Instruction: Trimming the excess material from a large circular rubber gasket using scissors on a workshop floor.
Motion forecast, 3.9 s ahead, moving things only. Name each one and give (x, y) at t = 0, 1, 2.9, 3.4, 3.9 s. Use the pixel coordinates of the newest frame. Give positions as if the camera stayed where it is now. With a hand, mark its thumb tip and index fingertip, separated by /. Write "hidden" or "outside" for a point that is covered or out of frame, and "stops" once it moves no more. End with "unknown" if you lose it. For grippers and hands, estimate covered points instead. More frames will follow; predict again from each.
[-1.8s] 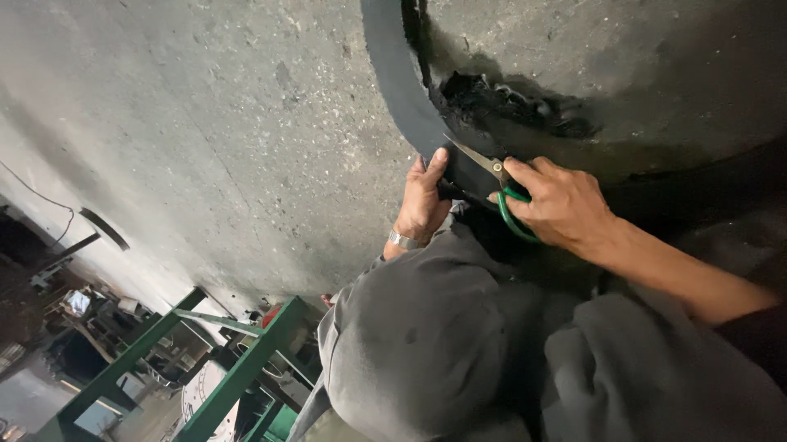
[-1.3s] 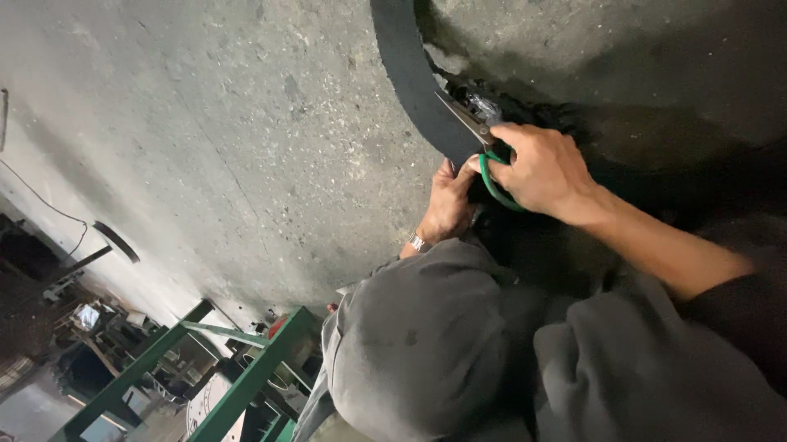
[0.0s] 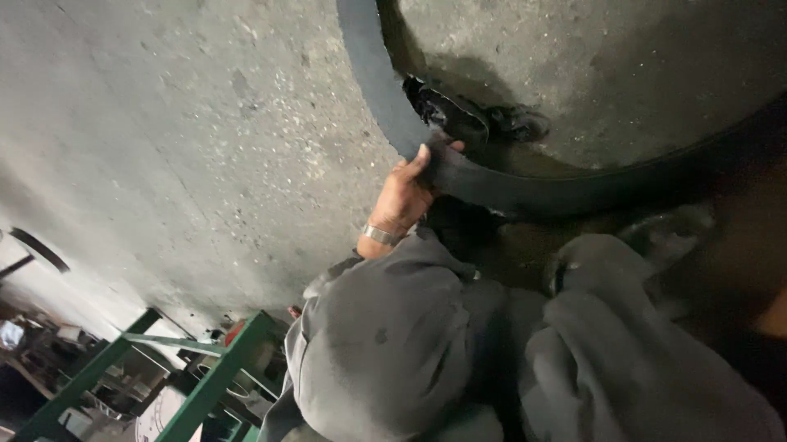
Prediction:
large black rubber ring gasket: (473, 182) (421, 156) (472, 181) (514, 213) (495, 185)
green-handled scissors: hidden (512, 194) hidden outside hidden
left hand: (425, 147)/(446, 140) (438, 176)/(450, 170) (339, 71)/(385, 75) (358, 128)/(372, 136) (447, 168)/(463, 169)

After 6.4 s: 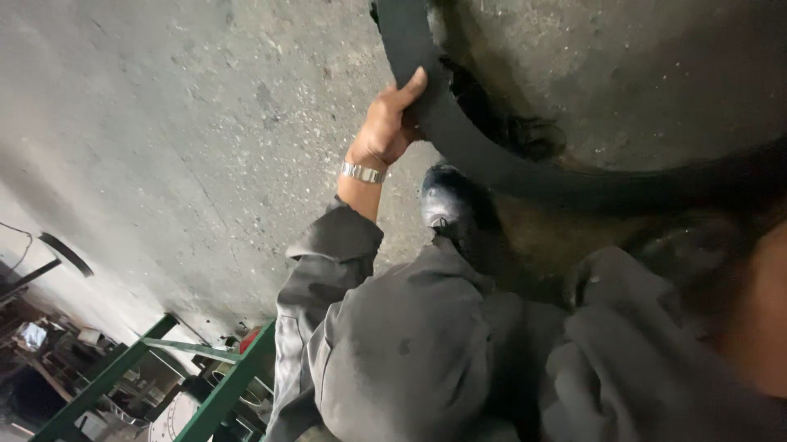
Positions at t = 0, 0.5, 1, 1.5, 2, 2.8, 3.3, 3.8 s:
large black rubber ring gasket: (492, 167) (497, 183) (516, 171) (451, 129) (445, 129) (449, 121) (454, 134) (448, 127)
green-handled scissors: hidden hidden (773, 126) (581, 177) (570, 176) (520, 155) (541, 169) (546, 181)
left hand: (419, 70)/(443, 87) (424, 116)/(442, 123) (472, 149)/(489, 156) (473, 154)/(491, 152) (474, 155)/(492, 153) (491, 162)/(503, 168) (418, 133)/(429, 133) (467, 159)/(479, 162)

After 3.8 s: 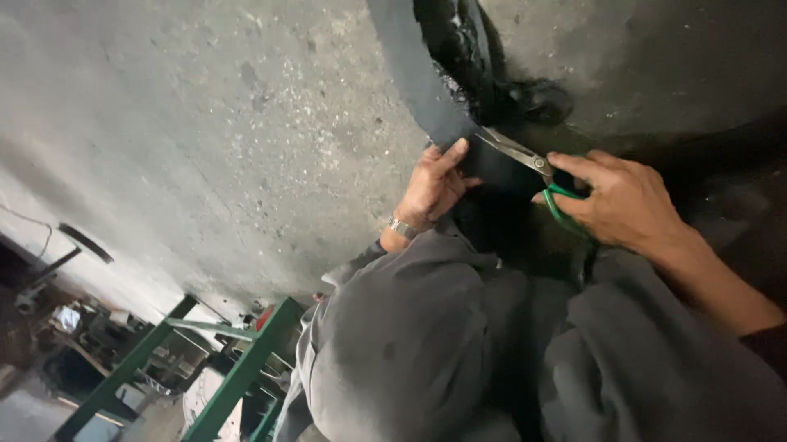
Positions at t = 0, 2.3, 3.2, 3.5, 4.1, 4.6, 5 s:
large black rubber ring gasket: (437, 113) (502, 167) (430, 110) (427, 108) (431, 102) (431, 99) (424, 92)
green-handled scissors: (539, 165) hidden (516, 166) (509, 162) (489, 130) (518, 151) (496, 148)
left hand: (459, 144)/(471, 147) (446, 125)/(471, 116) (461, 152)/(468, 140) (472, 155)/(486, 139) (485, 156)/(494, 155) (451, 136)/(460, 111) (459, 144)/(475, 120)
right hand: (542, 208)/(553, 160) (696, 163)/(725, 99) (517, 208)/(521, 191) (504, 204)/(517, 176) (485, 164)/(501, 121) (511, 189)/(532, 142) (492, 185)/(512, 139)

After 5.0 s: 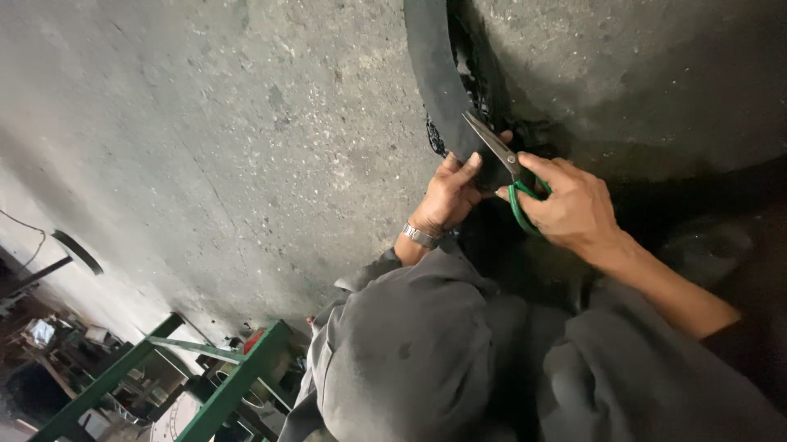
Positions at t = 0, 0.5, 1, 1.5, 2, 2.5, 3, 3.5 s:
large black rubber ring gasket: (446, 104) (448, 105) (435, 116) (437, 135) (467, 215) (421, 245) (467, 222) (488, 201)
green-handled scissors: (512, 161) (517, 162) (495, 151) (523, 106) outside outside outside (786, 89)
left hand: (476, 155)/(491, 135) (475, 155)/(487, 131) (481, 170)/(485, 153) (482, 173)/(478, 160) (424, 187)/(424, 170) (319, 193)/(323, 177) (441, 196)/(422, 169) (482, 190)/(454, 173)
right hand: (506, 196)/(526, 154) (506, 195)/(530, 153) (484, 185)/(504, 147) (507, 136)/(533, 95) outside outside outside (738, 111)/outside

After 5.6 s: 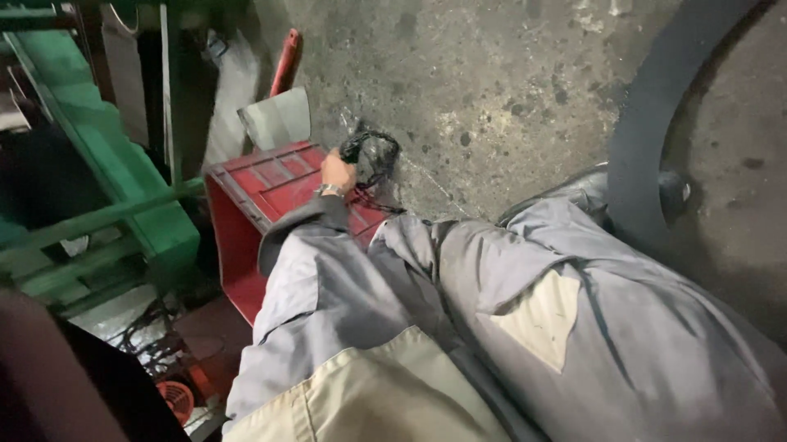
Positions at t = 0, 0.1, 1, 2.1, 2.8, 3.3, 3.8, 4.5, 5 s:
large black rubber ring gasket: (646, 129) (646, 129) (556, 251) (531, 215) outside outside (786, 107) (777, 108) (772, 110)
left hand: (349, 159)/(342, 151) (351, 167)/(346, 158) (299, 336)/(252, 294) (695, 368)/(667, 310) outside outside outside outside outside

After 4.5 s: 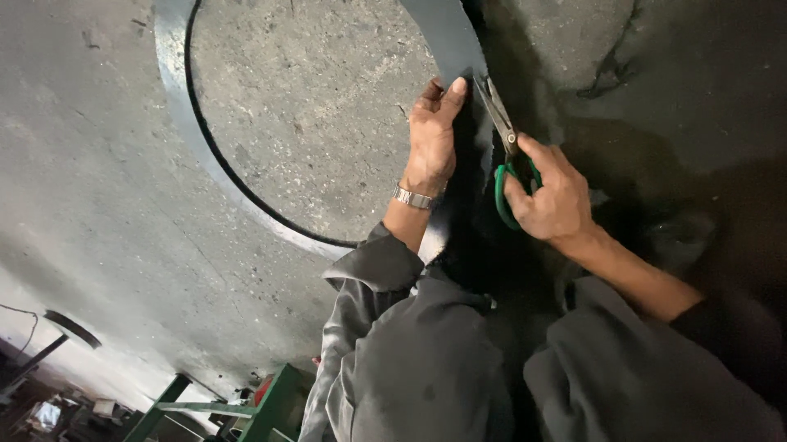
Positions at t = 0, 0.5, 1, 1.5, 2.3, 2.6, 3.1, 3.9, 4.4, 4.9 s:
large black rubber ring gasket: (457, 55) (460, 57) (461, 59) (445, 68) (442, 59) (441, 59) (439, 61) (439, 66) stops
green-handled scissors: (510, 140) (510, 132) (506, 105) (506, 158) (499, 143) (502, 156) (498, 155) (494, 147) (488, 115) (480, 72)
left hand: (459, 81)/(463, 73) (463, 84)/(467, 74) (466, 95)/(470, 82) (458, 131)/(434, 105) (445, 84)/(457, 77) (443, 83)/(454, 77) (443, 88)/(453, 82) (444, 94)/(455, 89) (445, 98)/(454, 90) (449, 103)/(456, 94)
right hand: (507, 178)/(522, 134) (505, 168)/(523, 127) (504, 140)/(518, 100) (507, 196)/(519, 157) (497, 177)/(511, 141) (500, 194)/(515, 152) (496, 190)/(510, 151) (492, 183)/(507, 145) (494, 145)/(502, 113) (490, 103)/(495, 70)

